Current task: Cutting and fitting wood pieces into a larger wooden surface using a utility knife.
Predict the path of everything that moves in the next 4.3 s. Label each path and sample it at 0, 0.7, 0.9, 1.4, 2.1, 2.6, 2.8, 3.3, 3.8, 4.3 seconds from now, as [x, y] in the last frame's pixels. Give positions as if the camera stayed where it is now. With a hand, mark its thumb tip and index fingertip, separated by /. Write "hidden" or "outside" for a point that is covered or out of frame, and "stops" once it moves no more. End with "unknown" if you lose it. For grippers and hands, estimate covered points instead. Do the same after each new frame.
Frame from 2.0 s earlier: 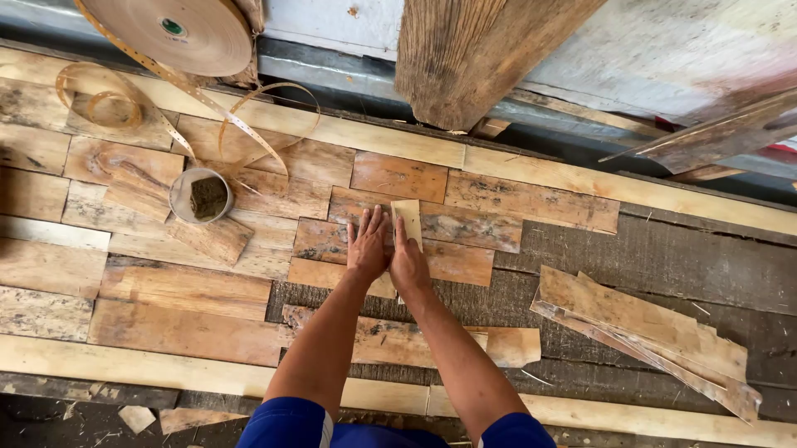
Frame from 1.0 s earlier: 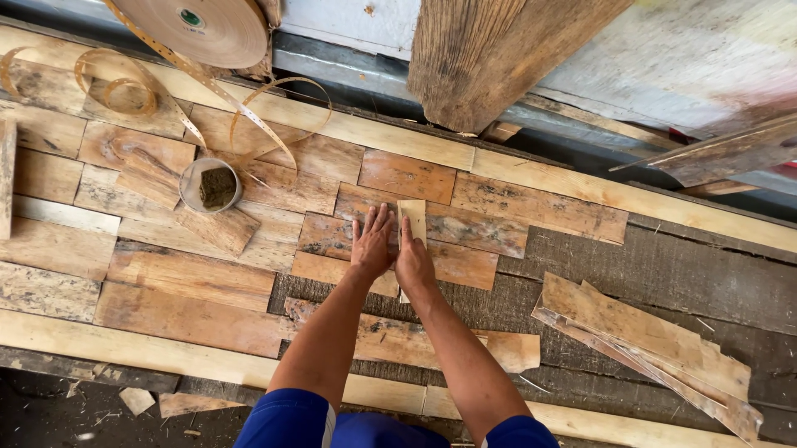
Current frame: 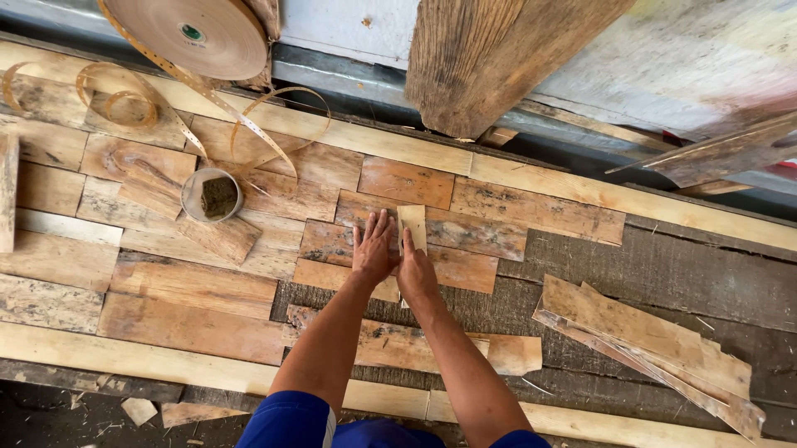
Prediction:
red utility knife: [402, 233] [402, 239] [404, 240] [405, 241] [406, 243] [404, 247] [405, 248] [405, 255] [405, 262] [405, 265]
right hand: [406, 257]/[411, 226] [407, 262]/[411, 231] [408, 263]/[414, 229] [407, 263]/[412, 232] [406, 264]/[414, 233] [406, 266]/[412, 234] [405, 269]/[413, 237] [407, 276]/[413, 244] [406, 283]/[414, 248] [407, 286]/[415, 252]

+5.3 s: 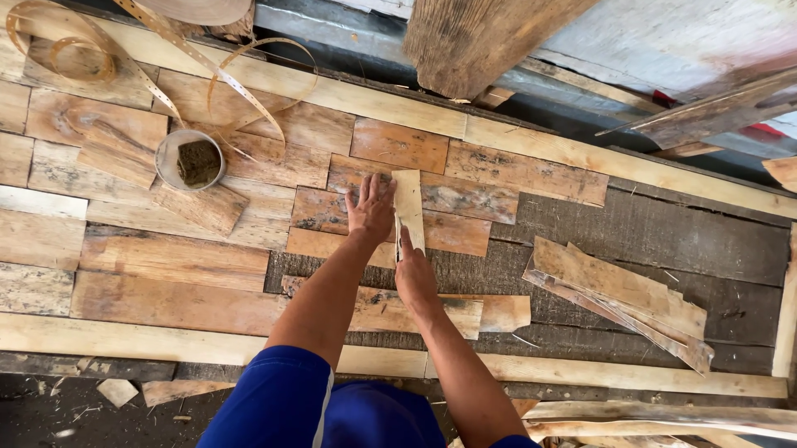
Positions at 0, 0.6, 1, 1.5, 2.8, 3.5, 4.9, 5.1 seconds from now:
pale wood veneer strip: [410, 218] [410, 219] [411, 220] [411, 219] [414, 219] [412, 200] stops
red utility knife: [400, 240] [402, 249] [403, 259] [405, 265] [418, 297] [405, 198] stops
right hand: [404, 262]/[408, 226] [405, 269]/[410, 234] [407, 278]/[411, 243] [406, 285]/[412, 249] [418, 319]/[425, 286] [406, 218]/[412, 183] [403, 212]/[409, 178] [402, 211]/[409, 178]

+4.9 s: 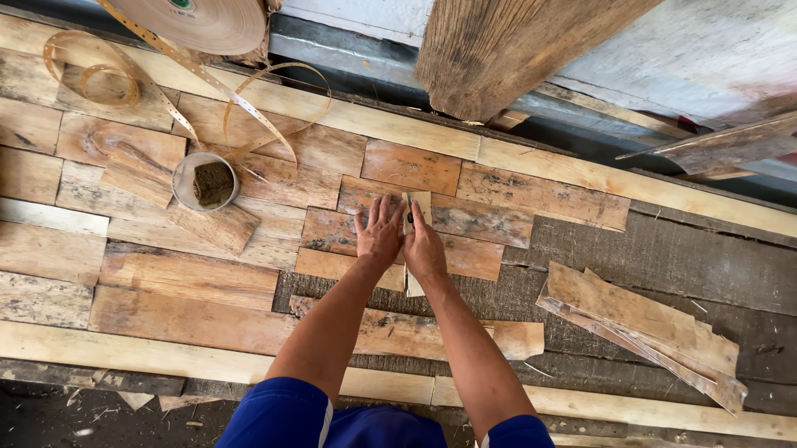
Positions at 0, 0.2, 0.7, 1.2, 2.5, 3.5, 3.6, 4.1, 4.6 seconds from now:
pale wood veneer strip: [422, 218] [422, 218] [422, 217] [422, 222] [420, 233] [419, 238] stops
red utility knife: [410, 215] [409, 216] [407, 215] [409, 222] [410, 244] [413, 268] [413, 271] [415, 294] [418, 318]
right hand: [411, 233]/[418, 199] [411, 232]/[418, 199] [410, 232]/[415, 199] [413, 242]/[417, 208] [417, 261]/[415, 228] [414, 284]/[419, 252] [414, 288]/[419, 254] [415, 310]/[420, 276] [420, 338]/[425, 302]

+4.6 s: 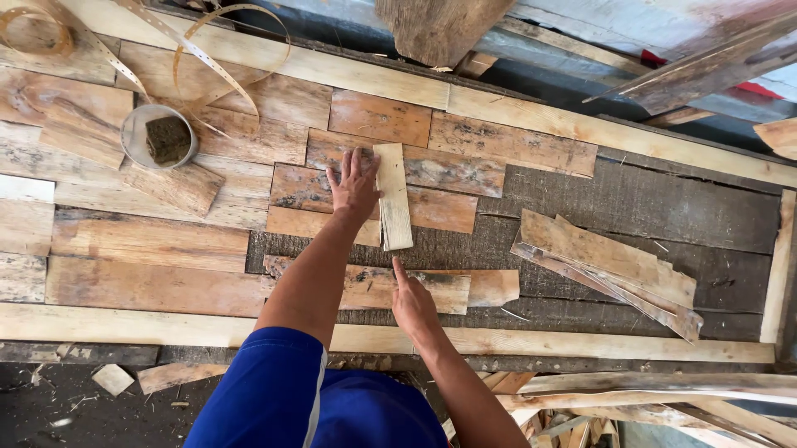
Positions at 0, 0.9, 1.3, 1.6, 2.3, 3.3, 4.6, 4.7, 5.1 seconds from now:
pale wood veneer strip: [394, 197] [395, 172] [395, 170] [395, 170] [393, 176] [395, 198] [394, 197] [400, 197] [393, 200]
red utility knife: [395, 271] [384, 167] [382, 166] [382, 166] [384, 184] [390, 233] [439, 234] stops
left hand: [381, 196]/[377, 155] [379, 192]/[374, 154] [380, 190]/[373, 155] [380, 190]/[373, 154] [374, 191]/[375, 158] [376, 195]/[376, 160] [378, 205]/[368, 198] [385, 203]/[368, 190] [384, 199]/[385, 207]
right hand: [398, 291]/[401, 255] [387, 184]/[389, 150] [384, 182]/[388, 148] [384, 181]/[388, 147] [387, 200]/[390, 169] [393, 251]/[395, 220] [404, 220]/[408, 220] [406, 221]/[407, 220] [401, 223]/[398, 224]

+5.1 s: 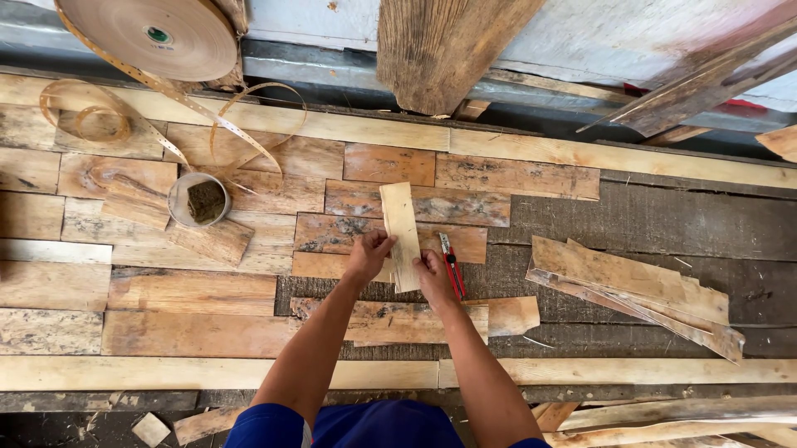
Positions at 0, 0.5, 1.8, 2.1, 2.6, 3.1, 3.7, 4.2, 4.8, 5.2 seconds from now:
red utility knife: [452, 265] [452, 265] [452, 265] [448, 256] [450, 256] [397, 234] [393, 230] [390, 229] [400, 238] [431, 239]
thin wood sliver: hidden [384, 233] [391, 250] [397, 249] [397, 249] [391, 237] [389, 233] [385, 229] [390, 237] [396, 248]
left hand: [395, 236]/[397, 243] [385, 232]/[391, 238] [382, 245]/[378, 236] [378, 235]/[378, 219] [371, 232]/[382, 207] [364, 229]/[380, 204] [362, 222]/[381, 200] [361, 223]/[380, 200] [365, 228]/[380, 200] [367, 226]/[382, 202]
right hand: [413, 258]/[410, 258] [415, 258]/[409, 256] [420, 262]/[418, 258] [439, 257]/[449, 247] [448, 264]/[455, 250] [401, 247]/[404, 219] [397, 243]/[401, 217] [395, 240]/[398, 217] [404, 250]/[407, 230] [426, 250]/[440, 232]

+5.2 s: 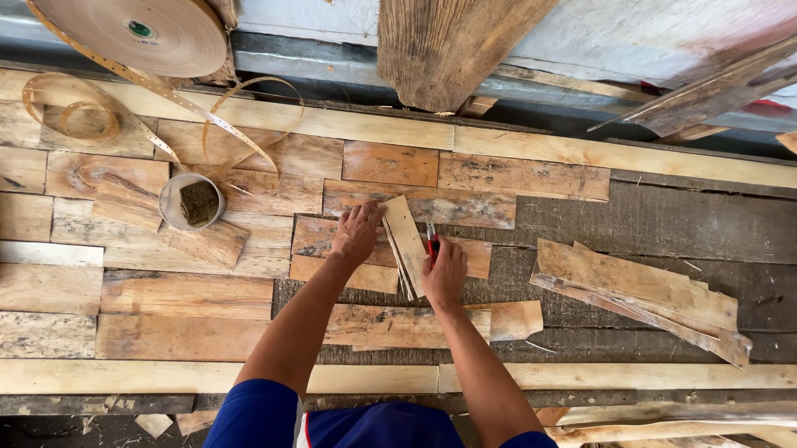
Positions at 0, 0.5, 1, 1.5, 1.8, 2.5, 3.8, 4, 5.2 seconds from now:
red utility knife: [433, 245] [439, 251] [439, 251] [428, 232] [430, 247] [399, 249] [436, 242] stops
thin wood sliver: [397, 253] [391, 241] [391, 244] [393, 247] [398, 252] [389, 242] [397, 245] [395, 245] [368, 218]
left hand: [367, 230]/[383, 205] [377, 231]/[377, 209] [375, 234]/[380, 214] [381, 233]/[384, 209] [382, 230]/[387, 211] [374, 228]/[386, 211] [374, 237]/[382, 231] [370, 235]/[382, 231] [357, 216]/[362, 213]
right hand: [428, 257]/[442, 238] [400, 257]/[417, 232] [406, 254]/[416, 235] [416, 250]/[424, 234] [430, 258]/[437, 239] [407, 260]/[402, 238] [432, 251]/[441, 233] [414, 250]/[412, 230] [422, 246]/[421, 241]

